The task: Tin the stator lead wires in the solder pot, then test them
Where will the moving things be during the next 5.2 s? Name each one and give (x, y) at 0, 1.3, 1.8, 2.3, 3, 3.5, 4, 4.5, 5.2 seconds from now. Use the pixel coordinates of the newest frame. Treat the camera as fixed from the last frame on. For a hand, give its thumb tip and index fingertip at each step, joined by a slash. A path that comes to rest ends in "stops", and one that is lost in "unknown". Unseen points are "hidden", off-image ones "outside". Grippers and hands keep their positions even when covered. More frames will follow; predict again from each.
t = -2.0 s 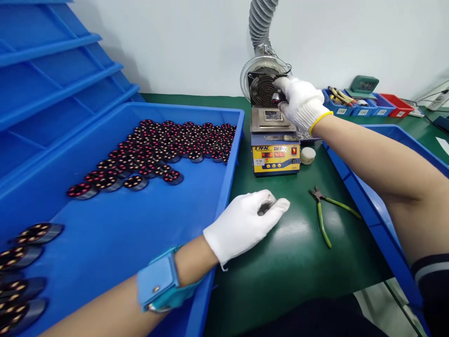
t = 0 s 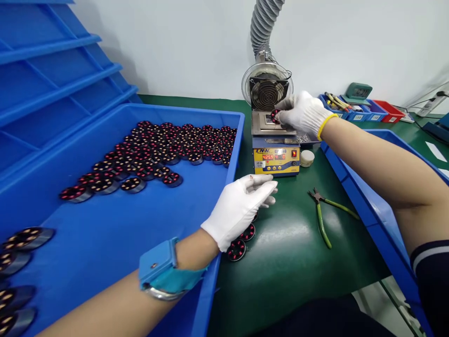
round stator with red windings: (276, 116) (329, 137) outside hidden hidden hidden hidden hidden hidden
round stator with copper windings: hidden hidden hidden (279, 203) (277, 209) (282, 204) (287, 188) (282, 194) (284, 190)
left hand: (279, 180)/(274, 179) (266, 222)/(257, 219) unknown
right hand: (279, 118)/(278, 115) (331, 135)/(323, 130) outside unknown

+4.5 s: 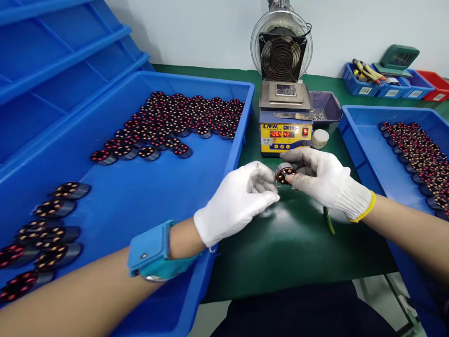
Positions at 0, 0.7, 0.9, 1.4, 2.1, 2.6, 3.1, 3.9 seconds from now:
round stator with copper windings: (285, 174) (287, 171) (286, 170) (287, 167) (291, 56) (285, 63) (288, 67) (293, 76)
left hand: (280, 198)/(273, 186) (277, 166)/(266, 185) (284, 179)/(276, 191) (280, 176)/(273, 187) (296, 191)/(285, 203) (294, 190)/(284, 203) (273, 158)/(267, 153) (289, 211)/(275, 195)
right hand: (287, 179)/(280, 159) (287, 176)/(284, 163) (285, 176)/(283, 163) (285, 172)/(284, 159) (297, 73)/(294, 64) (290, 77)/(287, 67) unknown

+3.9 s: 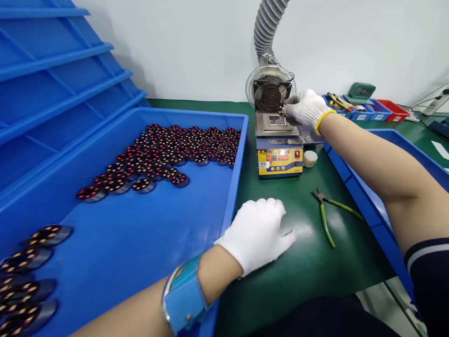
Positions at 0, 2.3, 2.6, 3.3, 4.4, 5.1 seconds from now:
round stator with copper windings: (283, 110) outside hidden hidden hidden hidden
round stator with red windings: hidden hidden hidden (278, 203) (279, 206) (286, 190)
right hand: (284, 109)/(284, 111) outside (388, 225)/(377, 207) (286, 217)/(275, 190) (281, 207)/(270, 188) (287, 193)/(282, 174)

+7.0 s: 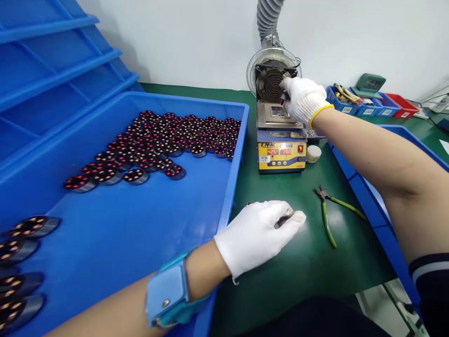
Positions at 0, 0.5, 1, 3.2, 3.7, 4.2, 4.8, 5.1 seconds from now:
round stator with red windings: (284, 97) (283, 97) (266, 168) (339, 120) outside hidden hidden hidden
round stator with copper windings: hidden hidden hidden hidden hidden (285, 193) (277, 184) (282, 197)
left hand: (300, 216)/(288, 232) (300, 213)/(293, 224) (280, 177)/(272, 173) (268, 219)/(270, 215) unknown

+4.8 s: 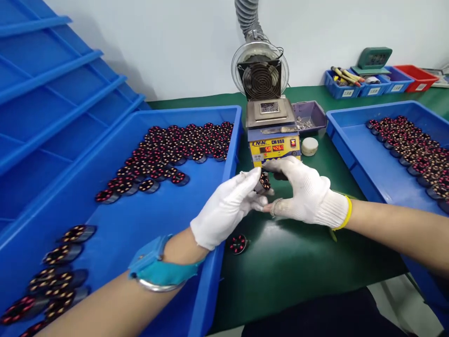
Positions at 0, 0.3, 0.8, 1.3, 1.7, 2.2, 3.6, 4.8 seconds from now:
round stator with copper windings: (262, 183) (271, 195) (274, 204) (265, 194) (259, 183) (261, 183) (275, 173) (273, 175)
left hand: (264, 173)/(267, 181) (281, 202)/(273, 195) (285, 219)/(283, 209) (279, 197)/(276, 189) (269, 182)/(264, 179) (272, 179)/(261, 174) (261, 185)/(261, 181) (259, 190)/(257, 200)
right hand: (266, 204)/(264, 167) (274, 212)/(258, 182) (280, 211)/(263, 196) (276, 204)/(268, 181) (270, 211)/(262, 183) (277, 196)/(277, 185) (276, 179)/(279, 170) (273, 181)/(273, 170)

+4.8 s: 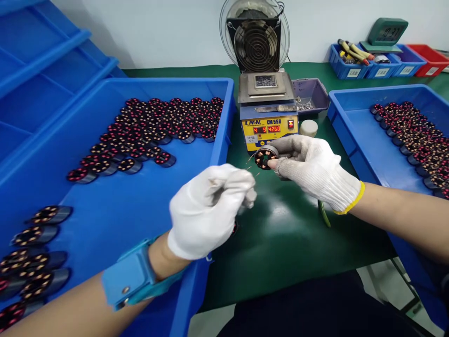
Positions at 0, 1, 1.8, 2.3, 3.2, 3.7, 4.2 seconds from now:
round stator with copper windings: (266, 157) (258, 141) (265, 51) (265, 48) (255, 73) (266, 59) (246, 88)
left hand: (248, 172)/(245, 184) (219, 157)/(225, 164) (249, 155)/(249, 179) (263, 168)/(257, 186) (258, 157)/(257, 154) (259, 160)/(261, 158) (255, 156)/(255, 149)
right hand: (265, 164)/(265, 152) (262, 148)/(255, 134) (269, 63)/(266, 50) (264, 54)/(264, 48) (257, 74)/(258, 67) (271, 66)/(268, 58) (248, 89)/(246, 78)

